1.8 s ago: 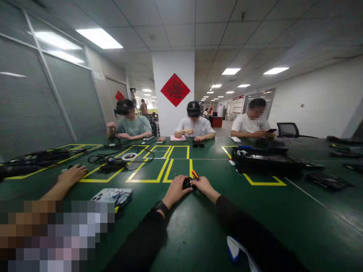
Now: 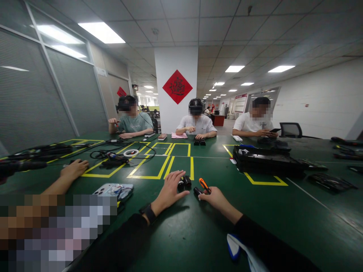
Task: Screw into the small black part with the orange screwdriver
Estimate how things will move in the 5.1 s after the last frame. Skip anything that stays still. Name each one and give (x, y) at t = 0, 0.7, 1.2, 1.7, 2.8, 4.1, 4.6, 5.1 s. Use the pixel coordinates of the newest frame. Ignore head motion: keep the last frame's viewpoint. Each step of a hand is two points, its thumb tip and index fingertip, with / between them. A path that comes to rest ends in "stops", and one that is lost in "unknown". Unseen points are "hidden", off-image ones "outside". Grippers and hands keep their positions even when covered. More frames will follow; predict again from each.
orange and black screwdriver: (205, 187) (203, 189) (212, 176) (213, 183) (207, 180) (206, 190) stops
small black part: (198, 193) (195, 199) (199, 196) (195, 191) (192, 188) (186, 187) stops
left hand: (189, 193)/(188, 174) (200, 208)/(195, 192) (203, 206)/(200, 189) (199, 200)/(197, 183) (196, 198)/(193, 182) (192, 187)/(189, 181) (192, 188)/(190, 183) (192, 189)/(192, 184)
right hand: (200, 197)/(204, 196) (198, 203)/(202, 198) (215, 172)/(208, 176) (215, 179)/(210, 181) (214, 183)/(210, 179) (209, 194)/(207, 190) stops

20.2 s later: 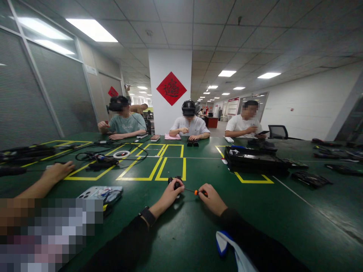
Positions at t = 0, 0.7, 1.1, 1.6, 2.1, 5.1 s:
right hand: (201, 193)/(200, 195) (201, 194)/(200, 193) (201, 191)/(199, 193) (201, 184)/(200, 184) (201, 195)/(199, 193) unknown

